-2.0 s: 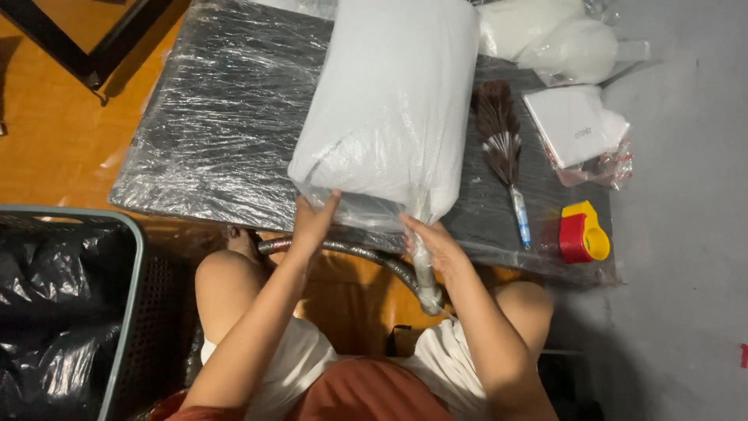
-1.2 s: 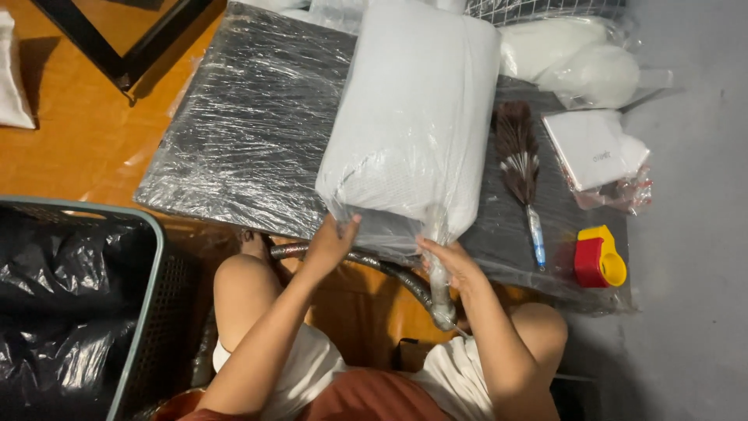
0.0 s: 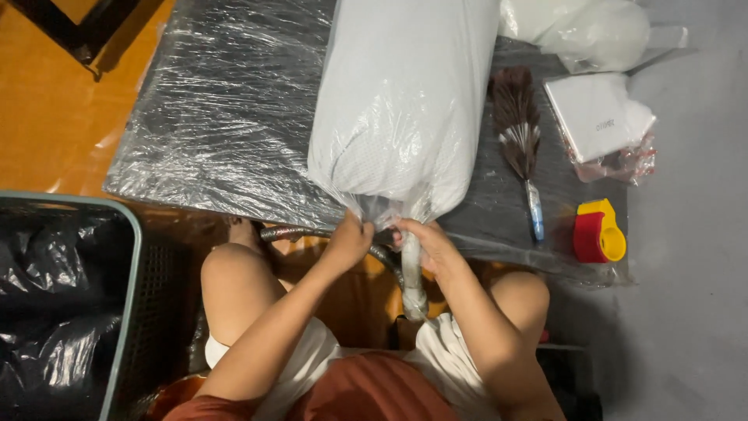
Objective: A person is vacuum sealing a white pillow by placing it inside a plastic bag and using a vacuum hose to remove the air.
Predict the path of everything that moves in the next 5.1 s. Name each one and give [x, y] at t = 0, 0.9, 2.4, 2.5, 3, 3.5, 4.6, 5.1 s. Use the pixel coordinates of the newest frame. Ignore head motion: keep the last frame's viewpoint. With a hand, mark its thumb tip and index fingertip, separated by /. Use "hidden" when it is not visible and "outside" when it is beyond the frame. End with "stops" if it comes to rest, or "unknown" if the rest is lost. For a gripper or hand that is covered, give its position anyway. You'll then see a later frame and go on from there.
vacuum hose with grey nozzle: [413, 290] [427, 285] [415, 294] [413, 295] [398, 298] [393, 294] [396, 296] [404, 290]
left hand: [371, 227]/[362, 223] [321, 176]/[316, 182] [376, 225]/[363, 218] [377, 226]/[369, 221] [378, 225]/[364, 230] [372, 256]/[358, 245] [368, 218]/[363, 220] [355, 204]/[342, 206]
right hand: [397, 223]/[402, 220] [399, 225]/[408, 218] [391, 231]/[397, 228] [391, 224]/[395, 228] [374, 225]/[379, 227] [365, 230]/[355, 230] [357, 221]/[377, 220] [377, 227]/[381, 226]

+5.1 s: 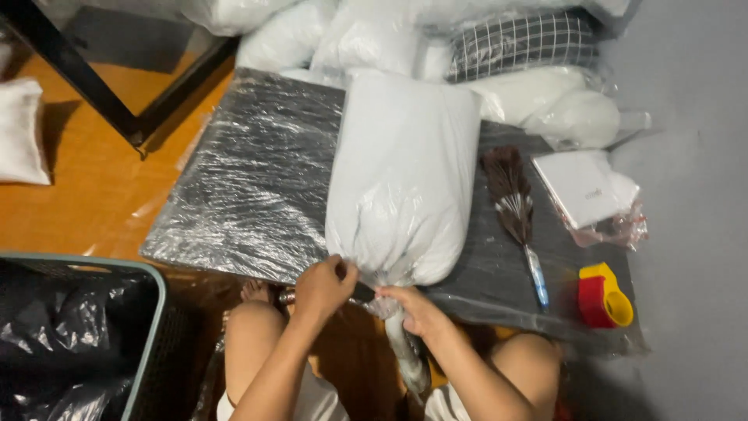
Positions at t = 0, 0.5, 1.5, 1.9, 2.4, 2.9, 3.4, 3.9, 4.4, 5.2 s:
white pillow in clear plastic bag: [403, 178] [398, 175] [396, 184] [398, 173] [372, 216] [390, 165] [392, 172] [394, 167] [385, 185] [389, 182]
left hand: [355, 271]/[343, 272] [435, 218]/[402, 169] [405, 213]/[378, 174] [258, 298]/[257, 290] outside outside [255, 301]/[262, 291] [182, 361]/[188, 364] [288, 265]/[265, 238] [408, 218]/[388, 180]
right hand: [377, 292]/[381, 291] [388, 294]/[379, 294] [387, 291]/[387, 291] [387, 282]/[399, 287] [379, 286]/[369, 283] [380, 282]/[392, 289] [373, 287]/[387, 292] [372, 286]/[384, 290] [370, 306]/[378, 308] [372, 319]/[381, 324]

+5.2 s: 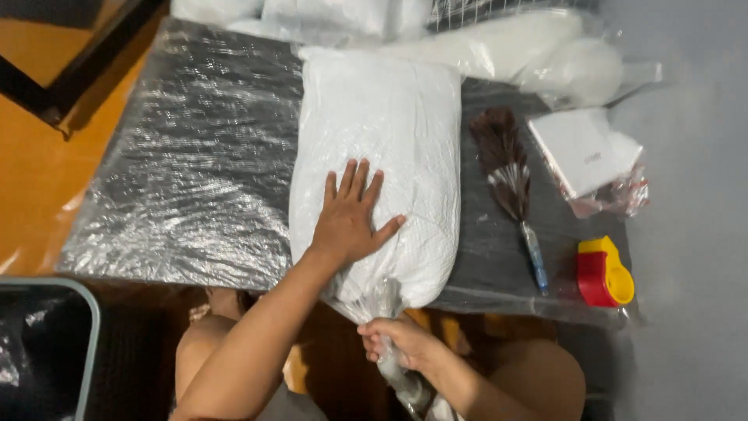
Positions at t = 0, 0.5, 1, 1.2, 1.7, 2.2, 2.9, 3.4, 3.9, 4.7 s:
white pillow in clear plastic bag: [376, 175] [377, 179] [377, 179] [379, 178] [378, 178] [377, 180] [377, 181] [377, 182] [377, 188] [379, 192]
left hand: [400, 219]/[375, 172] [404, 219]/[379, 183] [404, 220]/[379, 182] [399, 221]/[376, 180] [399, 221]/[377, 181] [399, 222]/[375, 183] [400, 223]/[376, 186] [398, 223]/[376, 188] [400, 228]/[378, 192] [402, 231]/[381, 194]
right hand: [366, 330]/[377, 335] [367, 338]/[377, 336] [366, 335]/[375, 332] [368, 335]/[379, 341] [368, 334]/[372, 338] [368, 334]/[375, 339] [369, 334]/[371, 337] [372, 333]/[375, 335] [375, 341]/[369, 335] [378, 342]/[374, 332]

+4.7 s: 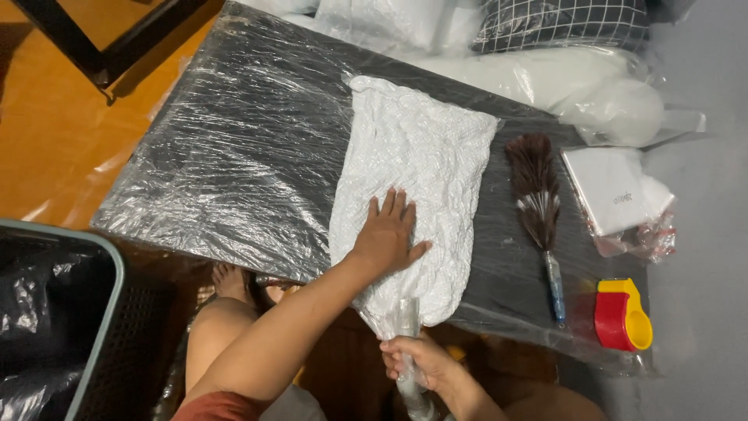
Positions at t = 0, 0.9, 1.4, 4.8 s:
white pillow in clear plastic bag: [409, 201] [407, 205] [404, 205] [398, 220]
left hand: [428, 243]/[410, 204] [424, 244]/[408, 204] [425, 245]/[407, 205] [420, 106]/[400, 111]

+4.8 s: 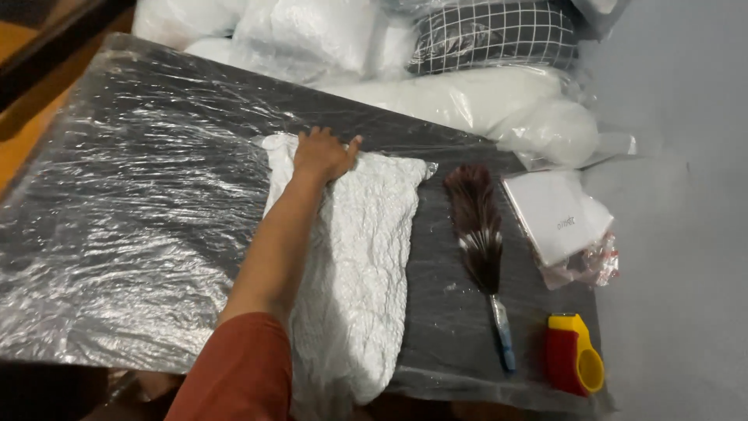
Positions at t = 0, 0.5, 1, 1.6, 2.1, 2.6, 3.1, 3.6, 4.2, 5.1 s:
white pillow in clear plastic bag: [348, 267] [347, 265] [333, 263] [340, 281] [346, 275] [349, 267] [334, 273] [332, 270] [349, 281] [356, 274]
left hand: [357, 140]/[338, 143] [374, 146]/[351, 137] [417, 182]/[389, 149] [299, 315]/[257, 317] [307, 316]/[265, 306] [331, 327]/[312, 288] [417, 351]/[391, 286] [413, 353]/[397, 301] [347, 340]/[315, 293] [342, 329]/[324, 284]

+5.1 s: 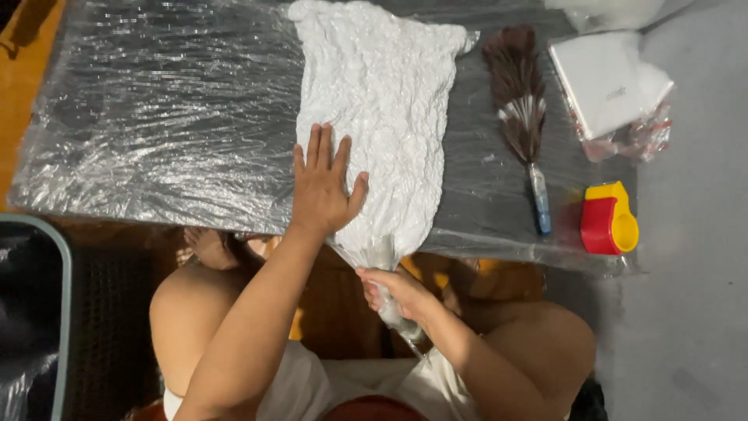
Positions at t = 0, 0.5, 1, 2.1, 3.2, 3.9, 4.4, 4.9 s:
white pillow in clear plastic bag: [376, 129] [370, 126] [363, 131] [389, 134] [384, 140] [382, 146] [372, 152] [371, 151]
vacuum hose with grey nozzle: [399, 320] [393, 311] [387, 306] [414, 316] [410, 321] [392, 311] [386, 318] [386, 324]
left hand: [364, 174]/[346, 140] [406, 201]/[368, 144] [397, 196]/[360, 140] [406, 237]/[380, 223] [352, 212]/[339, 234] [408, 80]/[389, 50] [416, 25]/[373, 57] [407, 18]/[377, 32]
right hand: [360, 273]/[368, 280] [360, 271]/[368, 281] [357, 260]/[362, 269] [387, 262]/[384, 268] [376, 274]/[377, 280] [369, 283]/[366, 280] [361, 292]/[360, 295] [360, 297]/[362, 305]

